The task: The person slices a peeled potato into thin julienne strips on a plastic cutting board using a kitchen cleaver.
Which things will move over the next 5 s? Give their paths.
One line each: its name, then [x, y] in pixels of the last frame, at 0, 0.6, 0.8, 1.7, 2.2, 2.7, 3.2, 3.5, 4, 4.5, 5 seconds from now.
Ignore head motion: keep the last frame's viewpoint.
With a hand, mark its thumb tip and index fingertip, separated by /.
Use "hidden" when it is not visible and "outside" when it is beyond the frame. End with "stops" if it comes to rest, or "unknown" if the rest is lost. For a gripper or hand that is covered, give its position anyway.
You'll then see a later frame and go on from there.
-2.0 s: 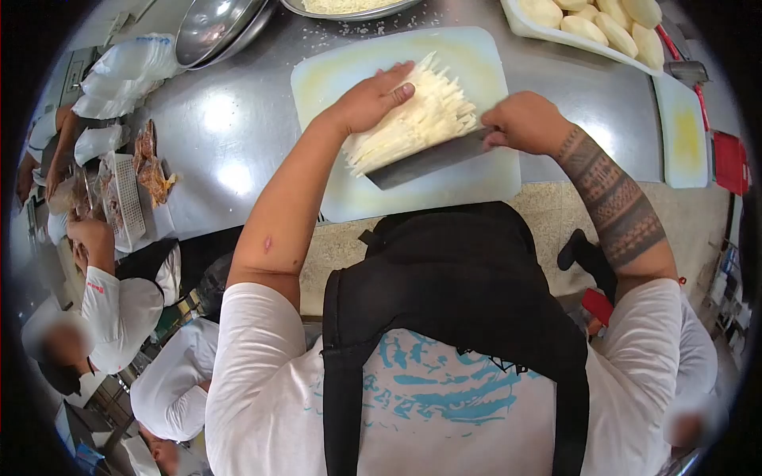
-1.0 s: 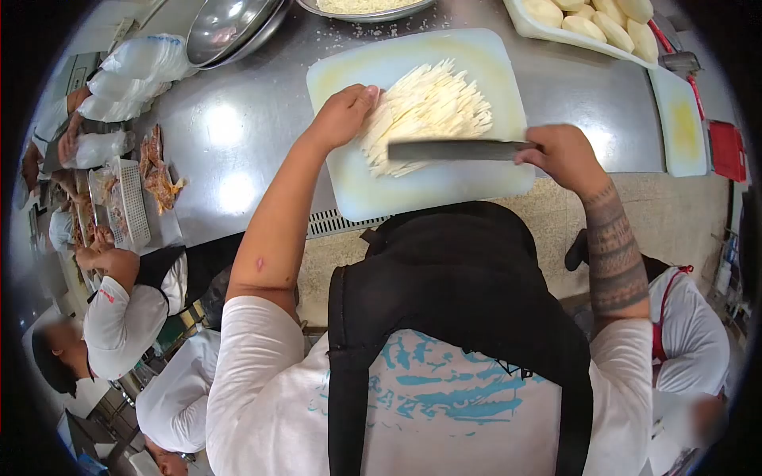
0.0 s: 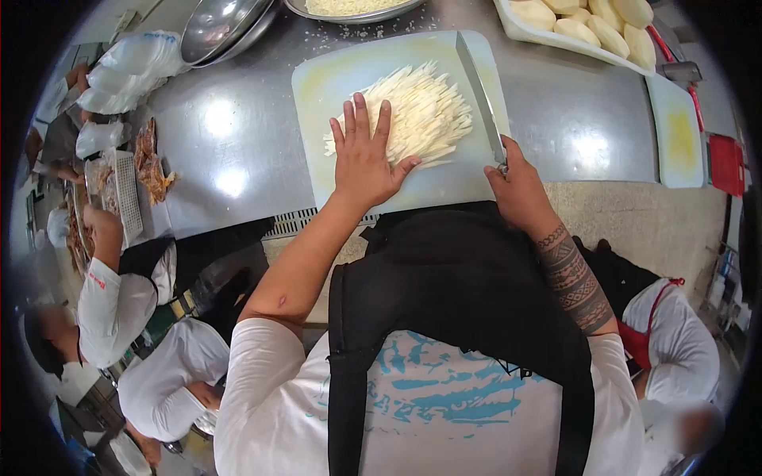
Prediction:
large steel kitchen knife: [483, 105] [498, 100] [497, 96] [471, 95] [478, 97] [462, 95] [468, 98] [465, 99] [462, 101] [458, 95] [452, 93]
left hand: [418, 156]/[383, 101] [356, 97]/[341, 83] [367, 99]/[354, 91] [434, 85]/[423, 80] [428, 90]/[429, 77] [428, 90]/[429, 76] [426, 87]/[427, 73] [426, 86]/[425, 73] [424, 90]/[420, 80] stops
right hand: [491, 166]/[500, 135] [522, 159]/[516, 130] [519, 168]/[516, 127] [502, 161]/[502, 126] [515, 164]/[517, 150] [497, 156]/[502, 147] [499, 160]/[505, 155] [497, 164]/[503, 158] [492, 167]/[498, 155] [487, 158]/[495, 154] [478, 159]/[488, 150]

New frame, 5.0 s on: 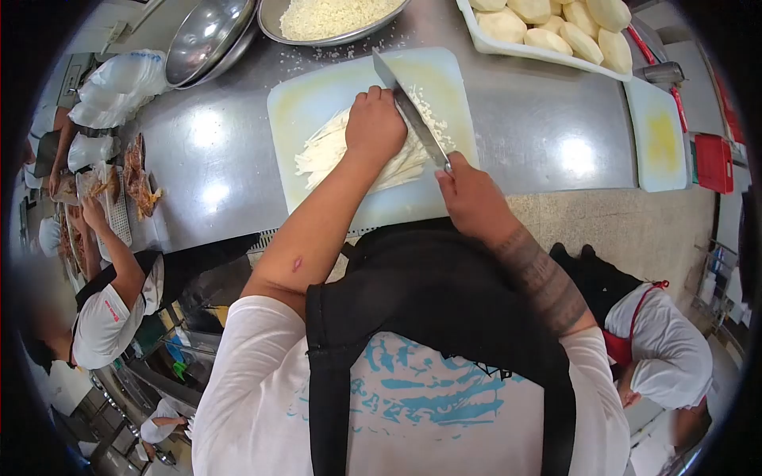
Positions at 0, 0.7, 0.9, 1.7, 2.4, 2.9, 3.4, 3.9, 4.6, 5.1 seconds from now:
large steel kitchen knife: [414, 114] [434, 97] [429, 102] [407, 121] [408, 132] [403, 127] [405, 136] [415, 127] [414, 122] [400, 126]
bunch of julienned potato strips: [366, 145] [367, 148] [365, 148] [356, 152] [356, 152] [356, 152] [356, 152] [352, 158] [354, 152] [348, 144]
left hand: [390, 112]/[389, 103] [375, 110]/[365, 97] [374, 102]/[370, 98] [379, 114]/[384, 99] [374, 113]/[379, 99] [374, 110]/[377, 97] [375, 112]/[378, 100] [400, 178]/[413, 167] [415, 194]/[391, 139] [408, 158]/[377, 117]
right hand: [440, 179]/[451, 169] [462, 156]/[473, 153] [458, 163]/[468, 157] [438, 185]/[450, 179] [438, 198]/[451, 194] [431, 188]/[443, 183] [425, 191]/[438, 187] [442, 177]/[453, 173] [444, 178]/[453, 170] [426, 186]/[438, 180]

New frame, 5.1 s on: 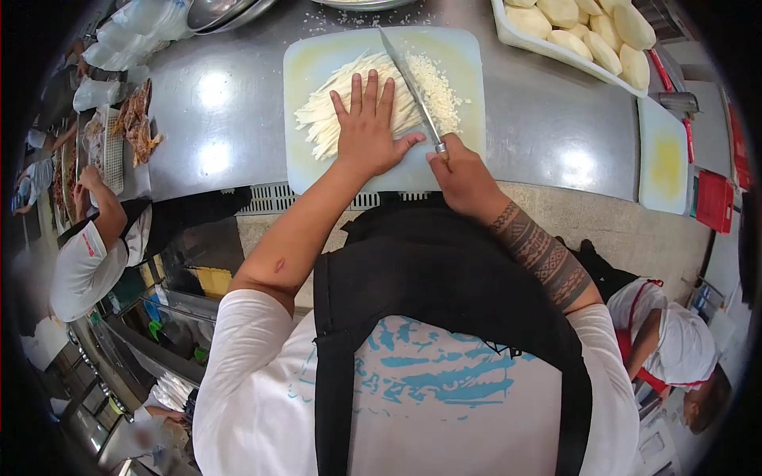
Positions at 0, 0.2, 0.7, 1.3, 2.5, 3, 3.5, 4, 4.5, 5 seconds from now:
large steel kitchen knife: [414, 93] [414, 91] [412, 94] [409, 97] [403, 95] [401, 101] [406, 98] [417, 97] [425, 102] [433, 72]
left hand: [417, 126]/[393, 81] [397, 99]/[394, 80] [391, 102]/[399, 90] [393, 94]/[400, 83] [394, 101]/[395, 91] [393, 98]/[396, 90] [390, 98]/[397, 82] [396, 153]/[387, 112] [407, 163]/[405, 158] [386, 61]/[366, 40]
right hand: [432, 154]/[444, 151] [433, 153]/[443, 150] [428, 164]/[441, 166] [424, 156]/[435, 160] [411, 163]/[421, 167] [402, 165]/[413, 169] [413, 160]/[426, 166] [431, 159]/[441, 166] [446, 164]/[455, 166] [455, 139]/[464, 146]

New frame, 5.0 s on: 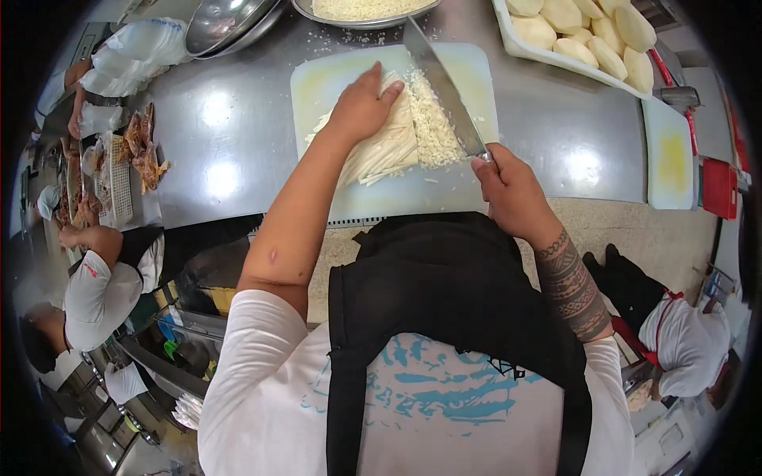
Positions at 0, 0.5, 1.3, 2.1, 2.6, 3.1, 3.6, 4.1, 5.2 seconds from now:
large steel kitchen knife: [449, 95] [424, 97] [409, 87] [408, 100] [407, 102] [398, 87] [400, 92] [399, 91] [395, 101]
left hand: [398, 83]/[374, 60] [388, 80]/[384, 76] [388, 94]/[388, 86] [386, 95]/[385, 89] [383, 94]/[381, 91] [379, 86]/[374, 84] [374, 95]/[371, 89] [376, 99]/[375, 92] [375, 101]/[373, 96]
right hand: [475, 164]/[482, 169] [454, 156]/[464, 151] [444, 146]/[456, 148] [438, 160]/[450, 160] [441, 170]/[453, 173] [430, 144]/[443, 149] [435, 145]/[447, 150] [436, 145]/[449, 145] [425, 153]/[437, 150]

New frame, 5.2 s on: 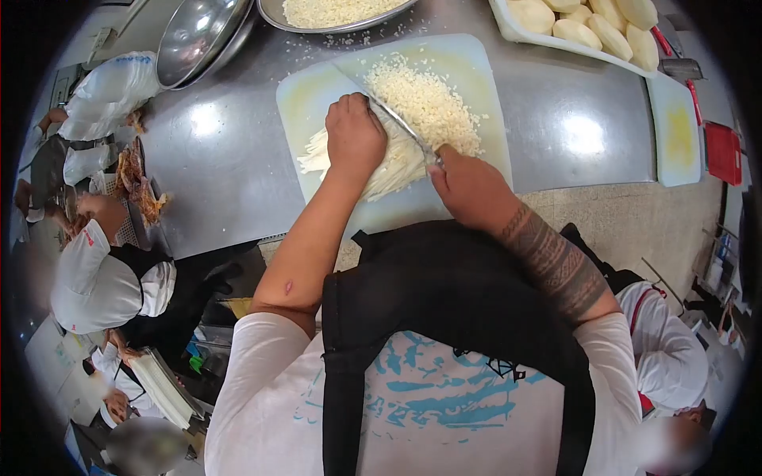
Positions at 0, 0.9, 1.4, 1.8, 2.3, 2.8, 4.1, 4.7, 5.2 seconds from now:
large steel kitchen knife: [392, 113] [388, 117] [392, 106] [435, 83] [435, 82] [434, 87] [426, 150] [414, 159] [394, 133]
bunch of julienned potato strips: [360, 151] [360, 151] [360, 153] [350, 152] [360, 154] [360, 154] [351, 150] [341, 148] [341, 148]
left hand: [369, 111]/[366, 105] [364, 112]/[361, 107] [351, 107]/[345, 98] [407, 148]/[410, 140] [373, 162]/[371, 152] [376, 164]/[374, 156] [415, 165]/[376, 117] [386, 141]/[386, 127] [388, 143]/[389, 132]
right hand: [431, 167]/[443, 161] [432, 172]/[446, 169] [441, 166]/[456, 169] [477, 157]/[482, 150] [471, 150]/[477, 144] [468, 150]/[474, 146] [470, 211]/[474, 206] [460, 228]/[469, 216] [436, 198]/[449, 196]

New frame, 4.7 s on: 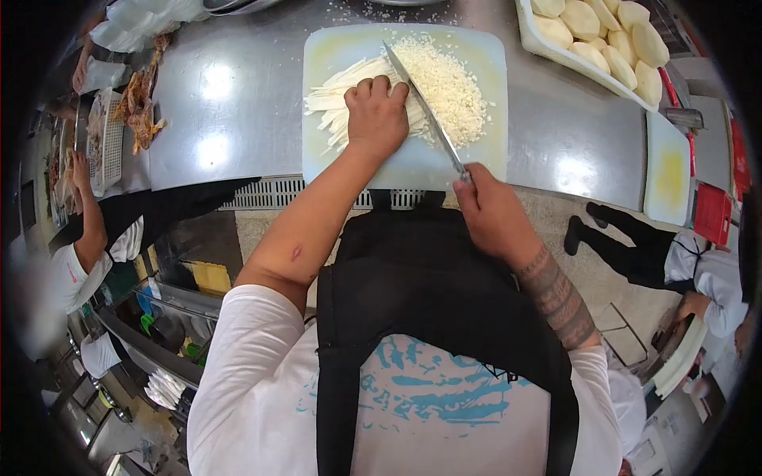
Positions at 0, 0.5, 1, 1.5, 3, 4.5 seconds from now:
large steel kitchen knife: [426, 111] [411, 89] [416, 100] [414, 98] [403, 99] [393, 100]
right hand: [457, 182]/[466, 177] [437, 155]/[448, 160] [435, 165]/[448, 172] [434, 169]/[446, 175] [405, 162]/[417, 170] [390, 164]/[405, 175]

